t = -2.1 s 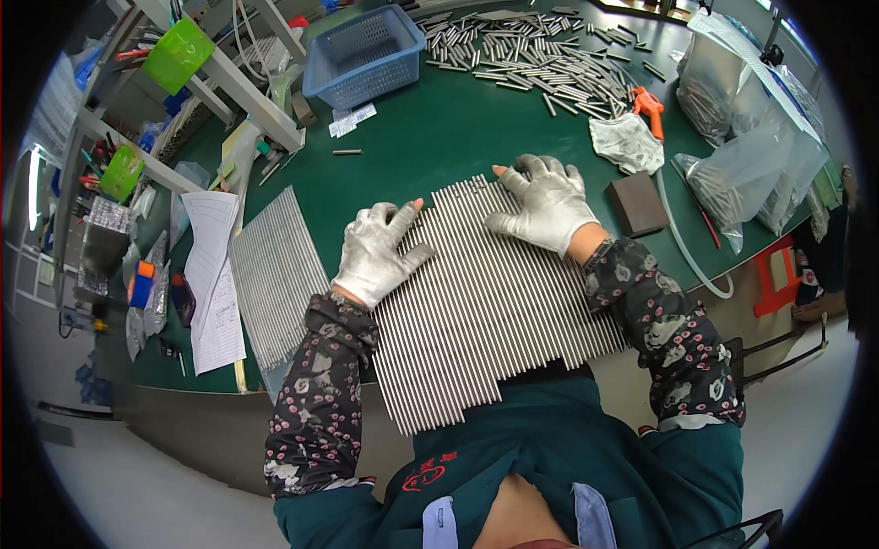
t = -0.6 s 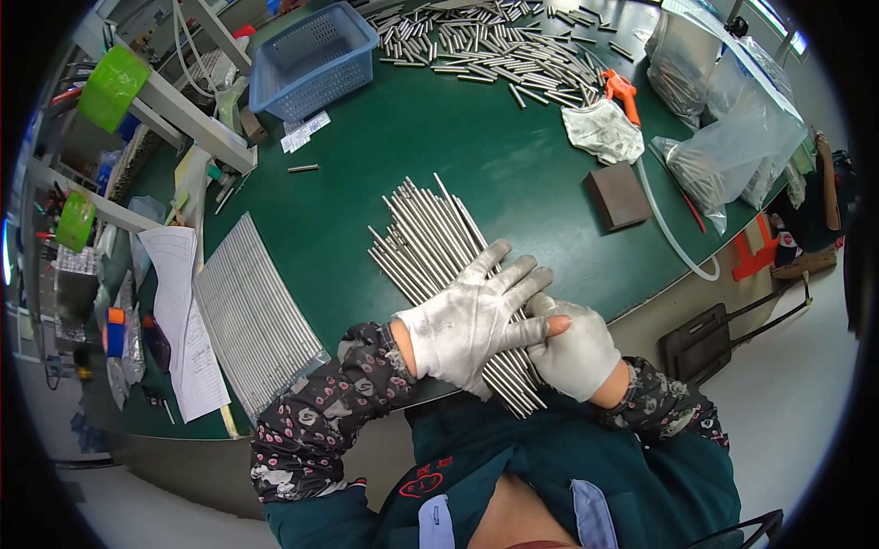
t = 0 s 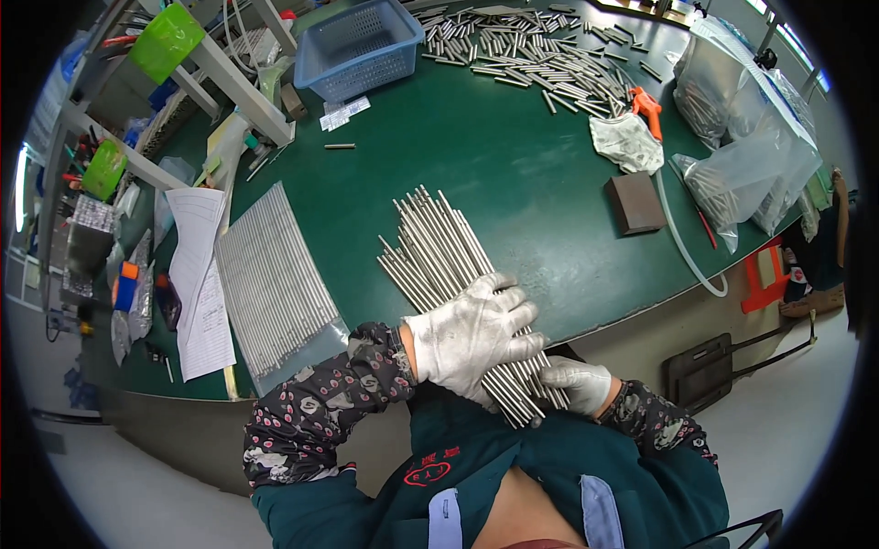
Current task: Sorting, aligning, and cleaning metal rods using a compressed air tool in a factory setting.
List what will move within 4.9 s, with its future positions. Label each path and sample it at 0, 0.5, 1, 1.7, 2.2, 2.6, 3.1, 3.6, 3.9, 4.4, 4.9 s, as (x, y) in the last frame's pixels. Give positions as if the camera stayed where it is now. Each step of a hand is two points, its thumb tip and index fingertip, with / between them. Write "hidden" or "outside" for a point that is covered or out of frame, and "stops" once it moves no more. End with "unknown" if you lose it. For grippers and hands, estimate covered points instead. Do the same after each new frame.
bundle of long metal rods: (471, 305) (497, 316) (358, 164) (403, 174) (420, 162) (425, 157) (417, 163) (413, 167) (411, 175) (410, 167) (396, 170)
left hand: (490, 400)/(536, 339) (517, 358)/(566, 311) (366, 178)/(372, 103) (436, 205)/(421, 148) (388, 138)/(418, 103) (395, 149)/(416, 102) (463, 203)/(419, 135) (346, 84)/(384, 68) (449, 143)/(379, 66) (456, 140)/(406, 58) (426, 141)/(372, 69)
right hand: (542, 366)/(505, 382) (583, 350)/(524, 382) (354, 71)/(385, 186) (347, 204)/(379, 80) (372, 202)/(387, 77) (369, 176)/(372, 80) (368, 183)/(355, 85) (384, 168)/(385, 50) (420, 148)/(405, 56) (436, 110)/(408, 65) (557, 151)/(550, 113)

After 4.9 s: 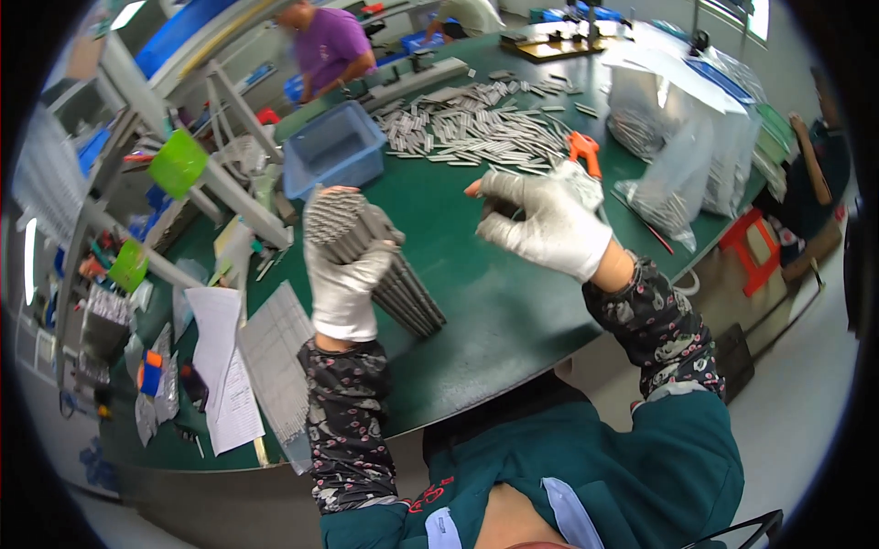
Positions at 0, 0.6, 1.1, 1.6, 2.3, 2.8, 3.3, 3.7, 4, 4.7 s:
bundle of long metal rods: (378, 264) (371, 264) (393, 258) (388, 260) (395, 258) (393, 276) (388, 272) (382, 264) (383, 257) (392, 253)
brown rectangular block: hidden (562, 236) (334, 145) (321, 142) (485, 228) hidden hidden hidden hidden (497, 226)
left hand: (395, 239)/(348, 189) (396, 242)/(350, 189) (397, 232)/(367, 182) (414, 240)/(375, 185) (415, 235)/(368, 178) (408, 233)/(376, 187) (411, 243)/(362, 196) (419, 239)/(379, 197) (422, 240)/(375, 193) (443, 278)/(401, 227)
right hand: (494, 224)/(486, 194) (566, 263)/(572, 221) (376, 187)/(355, 146) (361, 183)/(340, 151) (486, 246)/(486, 210) (341, 269)/(315, 224) (324, 246)/(324, 223) (332, 227)/(311, 180) (359, 269)/(336, 188) (352, 263)/(344, 204)

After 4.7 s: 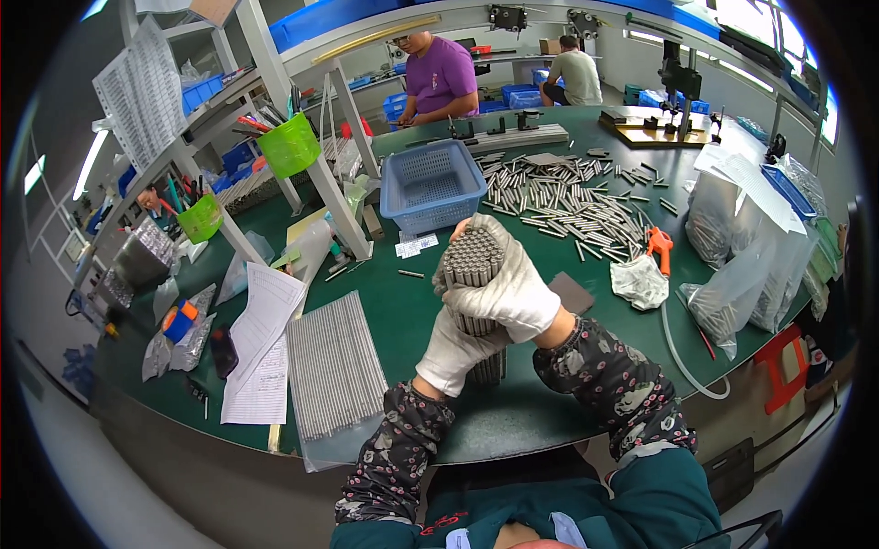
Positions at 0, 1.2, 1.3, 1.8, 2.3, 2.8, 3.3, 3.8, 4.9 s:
bundle of long metal rods: (478, 299) (532, 470) (527, 473) (563, 465) (557, 466) (561, 475) (579, 469) (569, 474) (567, 476)
orange air blow gun: (661, 244) (661, 244) (661, 244) (661, 244) (661, 244) (661, 244) (674, 235) (711, 205) (701, 455)
left hand: (513, 335)/(486, 277) (527, 497)/(525, 453) (525, 497)/(523, 451) (541, 507)/(555, 470) (557, 495)/(567, 453) (552, 503)/(573, 457) (565, 499)/(589, 450) (557, 500)/(574, 455) (561, 499)/(577, 461)
right hand: (445, 300)/(451, 243) (508, 502)/(535, 458) (506, 498)/(529, 457) (546, 472)/(571, 443) (541, 488)/(571, 446) (691, 285)/(691, 275) (685, 249)/(693, 254) (718, 243)/(717, 243) (694, 490)/(704, 475)

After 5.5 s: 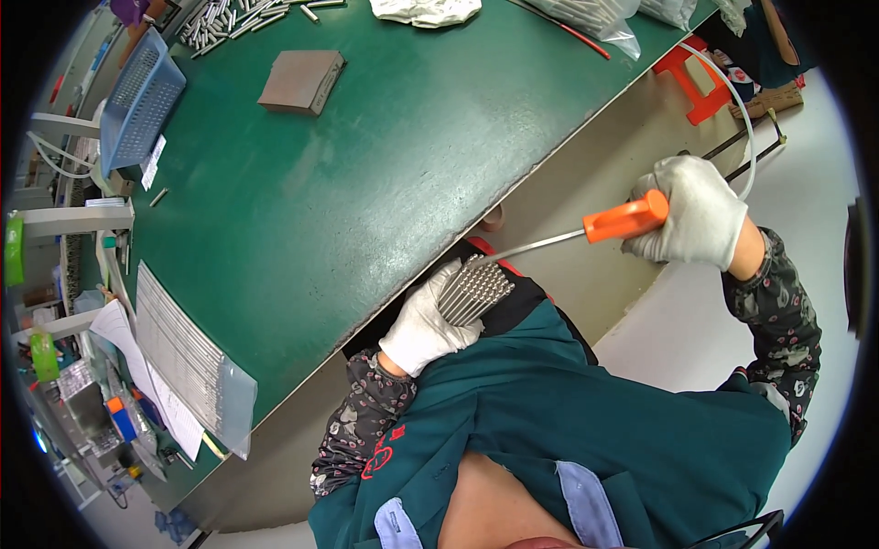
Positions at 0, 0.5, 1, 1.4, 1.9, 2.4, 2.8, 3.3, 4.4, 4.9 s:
orange air blow gun: (626, 218) (628, 209) (631, 208) (636, 212) (631, 215) (635, 206) (639, 211) (633, 217) (648, 211) (643, 217)
right hand: (636, 242)/(647, 212) (641, 233)/(653, 204) (644, 234)/(653, 205) (647, 235)/(661, 209) (642, 248)/(651, 215) (650, 239)/(660, 208) (651, 235)/(665, 204) (646, 251)/(656, 215) (663, 238)/(672, 204) (658, 240)/(669, 208)

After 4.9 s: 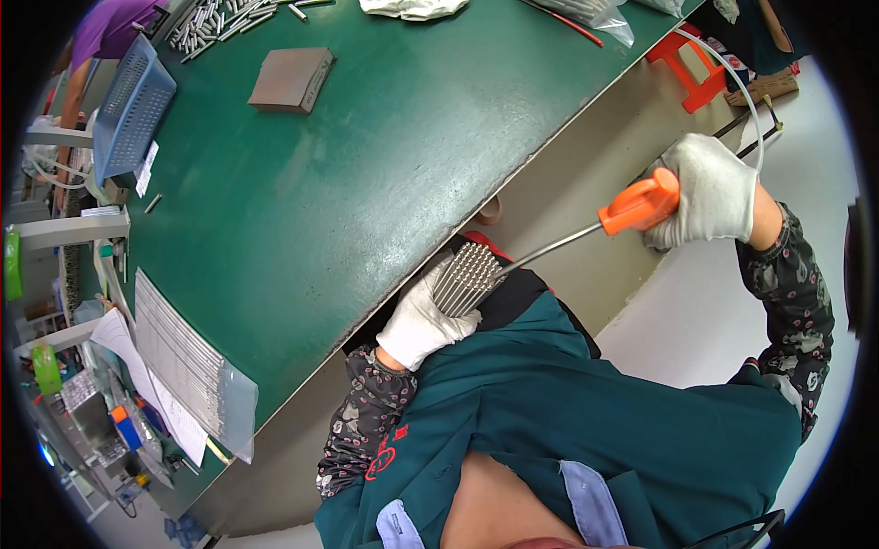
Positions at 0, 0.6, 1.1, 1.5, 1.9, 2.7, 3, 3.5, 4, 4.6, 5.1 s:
bundle of long metal rods: (464, 281) (470, 277) (480, 269) (442, 278) (463, 294) (508, 269) (491, 284) (374, 373) (402, 377) (404, 381) (407, 374)
orange air blow gun: (640, 203) (604, 66) outside outside stops
left hand: (474, 320)/(467, 254) (484, 314)/(471, 255) (492, 306)/(485, 244) (467, 316)/(450, 249) (477, 334)/(454, 286) (470, 293)/(473, 268) (392, 316)/(421, 314) (353, 372)/(362, 354) (394, 375)/(402, 364) stops
right hand: (656, 226)/(665, 193) (585, 126)/(563, 90) (479, 4)/outside (508, 297)/(503, 239) (455, 347)/(433, 274) (581, 194)/(562, 177) (555, 252)/(529, 194) (365, 435)/(331, 403) (388, 413)/(364, 394) (389, 415)/(365, 400) (394, 408)/(373, 385)

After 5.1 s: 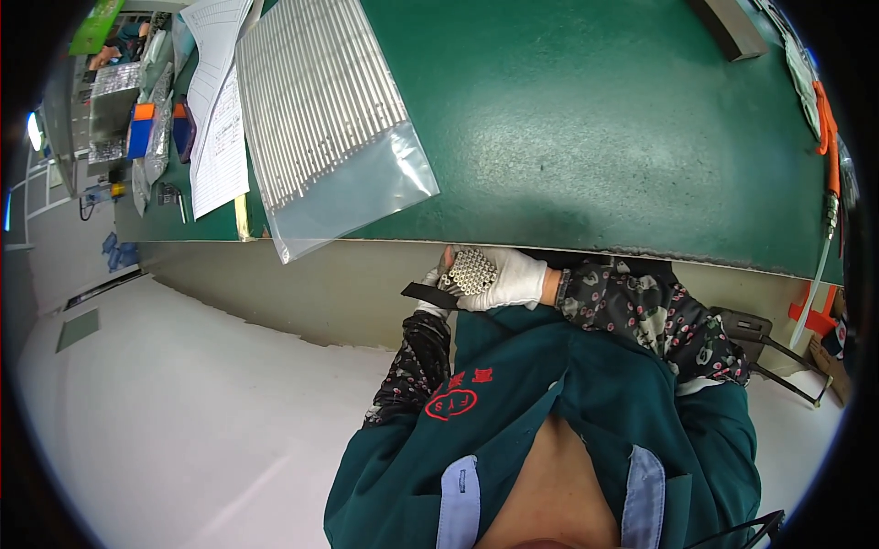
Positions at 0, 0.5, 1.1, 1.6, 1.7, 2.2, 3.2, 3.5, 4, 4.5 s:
bundle of long metal rods: (468, 273) (467, 278) (469, 273) (448, 287) (442, 283) (650, 134) outside outside outside outside
left hand: (438, 264)/(454, 260) (441, 261)/(457, 256) (436, 266)/(452, 260) (403, 262)/(421, 254) (389, 260)/(410, 252) (430, 164)/(468, 175) unknown
right hand: (459, 303)/(448, 263) (461, 308)/(441, 269) (463, 304)/(449, 265) (447, 341)/(428, 284) (438, 356)/(417, 284) unknown

